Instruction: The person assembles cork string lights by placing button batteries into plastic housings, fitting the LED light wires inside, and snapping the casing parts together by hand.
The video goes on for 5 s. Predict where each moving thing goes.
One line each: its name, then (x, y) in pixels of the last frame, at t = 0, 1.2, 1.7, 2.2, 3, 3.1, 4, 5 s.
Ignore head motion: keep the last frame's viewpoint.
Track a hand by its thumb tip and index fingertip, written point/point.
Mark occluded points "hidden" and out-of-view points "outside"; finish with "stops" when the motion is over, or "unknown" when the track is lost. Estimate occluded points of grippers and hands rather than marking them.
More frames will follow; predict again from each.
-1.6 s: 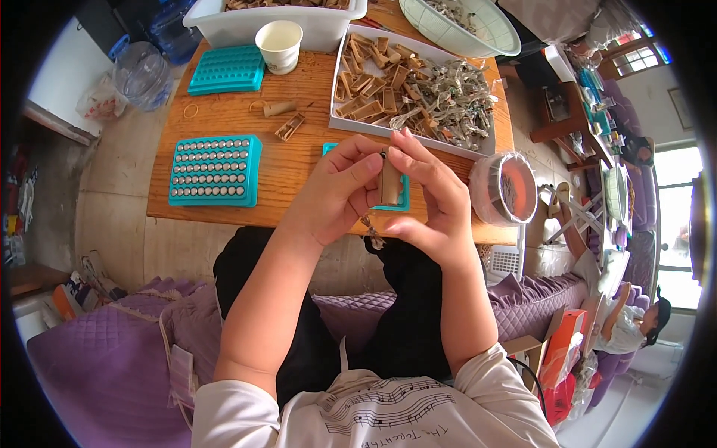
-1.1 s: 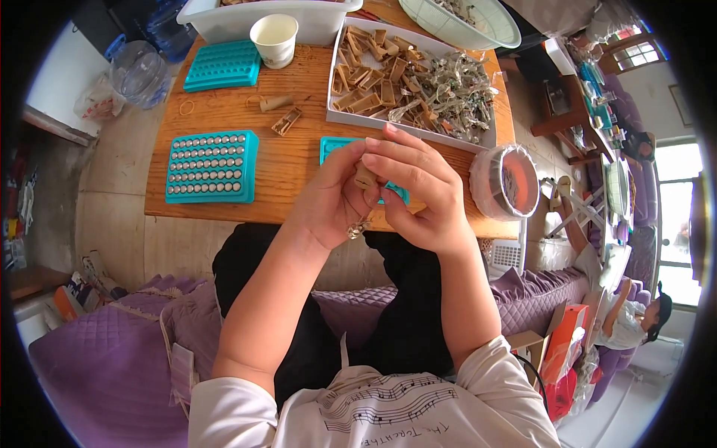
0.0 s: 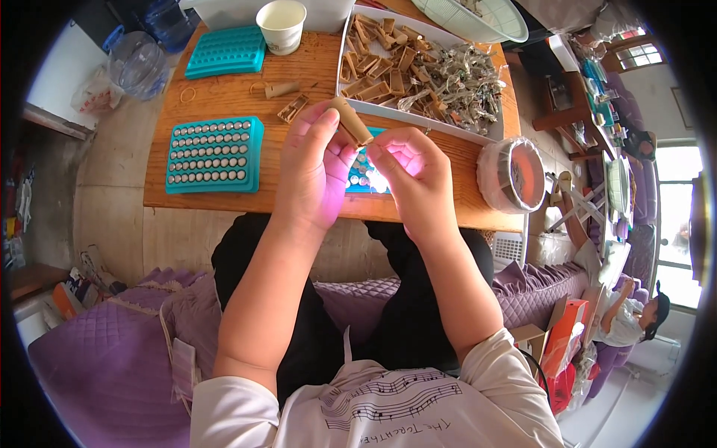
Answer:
cork-shaped light with LED wire: (351, 122) (348, 121) (349, 122) (348, 126) (348, 126) (352, 126) (381, 196) (441, 176)
left hand: (329, 112)/(333, 101) (327, 113)/(334, 115) (329, 110)/(341, 111) (328, 115)/(337, 118) (327, 118)/(346, 106) (329, 119)/(351, 107) (436, 241)/(411, 143) (416, 178)/(438, 187)
right hand: (372, 149)/(375, 148) (368, 155)/(372, 152) (369, 165)/(374, 162) (356, 161)/(364, 139) (376, 155)/(378, 116) (381, 154)/(384, 111) (363, 211)/(379, 184) (414, 172)/(434, 162)

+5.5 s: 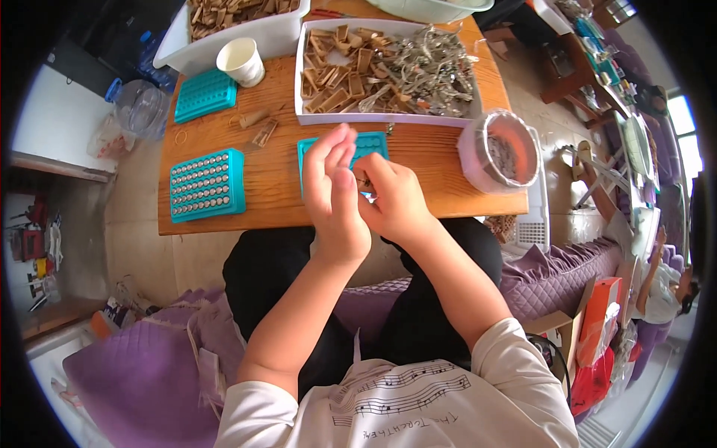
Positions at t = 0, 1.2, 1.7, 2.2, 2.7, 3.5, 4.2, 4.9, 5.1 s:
cork-shaped light with LED wire: (363, 183) hidden (364, 175) (383, 181) (390, 175) (388, 173) (378, 175) (369, 176) (370, 176)
left hand: (331, 168)/(343, 131) (317, 139)/(342, 145) (335, 141)/(373, 169) (368, 152)/(400, 161) (378, 146)/(411, 153) (374, 144)/(412, 148) (363, 148)/(406, 145) (361, 149)/(391, 146) (361, 147)/(395, 145)
right hand: (339, 192)/(361, 177) (411, 156)/(405, 108) (494, 145)/(483, 131) (491, 140)/(488, 132) (501, 140)/(492, 130) (506, 134)/(504, 126) (402, 178)/(397, 164) (390, 172)/(387, 157) (392, 169)/(388, 158)

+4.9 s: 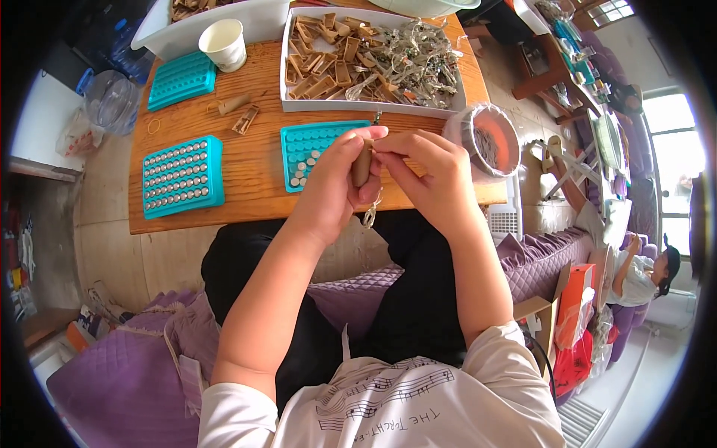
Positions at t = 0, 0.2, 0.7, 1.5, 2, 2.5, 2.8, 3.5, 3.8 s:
cork-shaped light with LED wire: (361, 164) (363, 163) (363, 164) (365, 167) (366, 172) (385, 198) (408, 210) hidden hidden
left hand: (354, 135)/(384, 134) (356, 133)/(389, 133) (354, 132)/(387, 132) (360, 139)/(391, 147) (357, 137)/(390, 143) (369, 148)/(372, 125) (389, 147)/(379, 120) (228, 120)/(247, 114) (311, 122)/(321, 113)
right hand: (385, 159)/(384, 144) (387, 156)/(385, 144) (384, 158)/(388, 149) (389, 157)/(390, 150) (389, 170)/(389, 157) (402, 200)/(390, 178) (426, 217)/(419, 192) (512, 214)/(516, 207) (513, 211)/(520, 207)

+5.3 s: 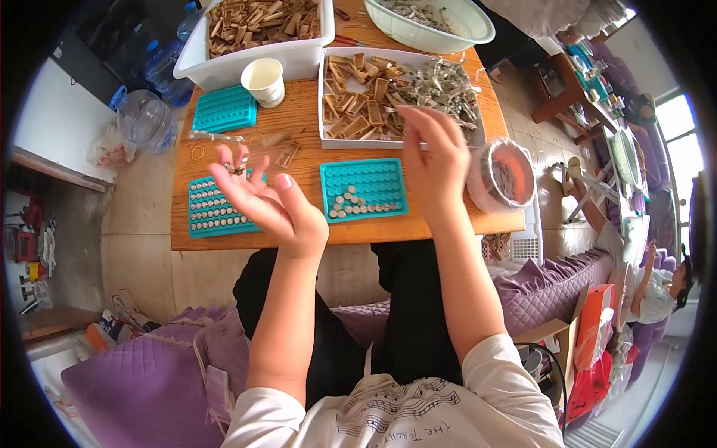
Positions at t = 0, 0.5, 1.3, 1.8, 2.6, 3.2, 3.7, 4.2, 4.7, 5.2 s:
brown plastic half casing: (287, 153) (287, 153) (281, 160) (337, 137) (429, 169) (434, 173) (438, 182) (428, 187) (430, 188) (434, 171)
LED wire bundle with circuit board: (235, 168) (170, 182) (179, 173) (259, 122) (393, 172) (402, 170) (399, 166) stops
left hand: (278, 173)/(208, 162) (200, 190)/(153, 188) (199, 186)/(163, 176) (260, 156)/(250, 132) (389, 175)/(390, 166) (395, 168)/(397, 163) (389, 165)/(393, 160) (383, 164)/(386, 157) unknown
right hand: (413, 129)/(409, 114) (366, 120)/(368, 117) (294, 152)/(276, 146) (326, 149)/(328, 122) (404, 161)/(404, 156) (411, 166)/(412, 160) (411, 176)/(414, 166) (406, 181)/(410, 177) (406, 179)/(402, 155) (432, 167)/(420, 134)

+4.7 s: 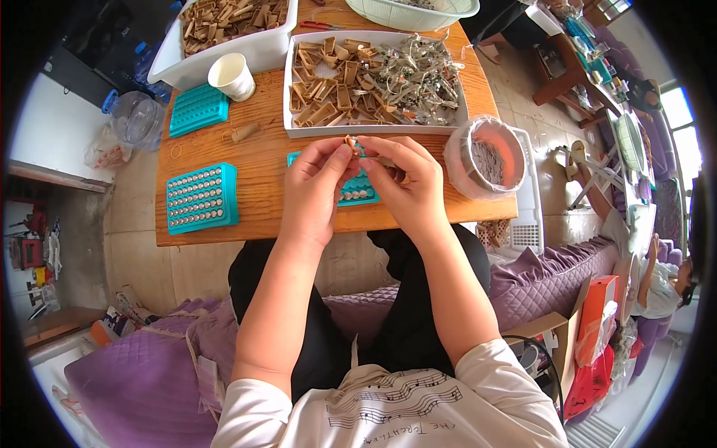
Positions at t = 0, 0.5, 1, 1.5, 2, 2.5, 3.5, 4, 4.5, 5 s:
brown plastic half casing: (397, 174) (401, 155) (367, 147) (362, 151) (353, 152) (356, 149) (313, 181) (329, 181) (338, 186) (327, 181)
LED wire bundle with circuit board: (354, 148) (357, 150) (357, 152) (357, 153) (380, 194) (361, 202) (327, 218) (339, 217) stops
silver button battery: hidden hidden hidden hidden hidden hidden (364, 192) (362, 191) (338, 172) hidden
right hand: (370, 165)/(364, 140) (397, 151)/(383, 116) (368, 151)/(358, 120) (363, 155)/(351, 126) (364, 160)/(359, 135) (363, 158)/(365, 144) (372, 192)/(371, 185) (368, 187)/(365, 179) (350, 178)/(350, 170) (361, 171)/(349, 159)

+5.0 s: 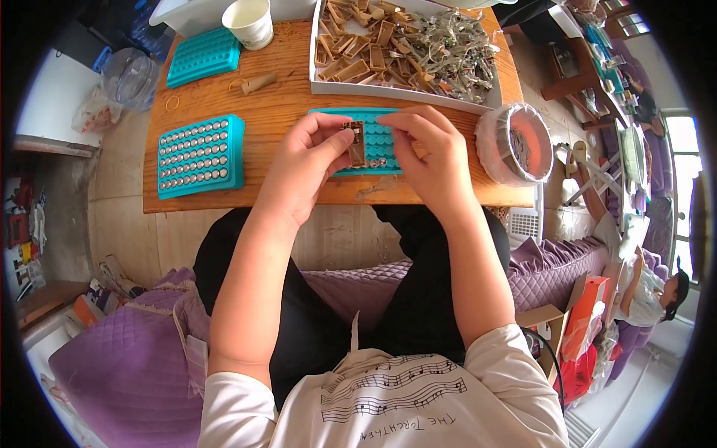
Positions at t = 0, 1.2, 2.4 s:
silver button battery: hidden (389, 158) (351, 124)
right hand: (397, 138)/(387, 123) (395, 155)/(395, 149) (377, 142)/(359, 122)

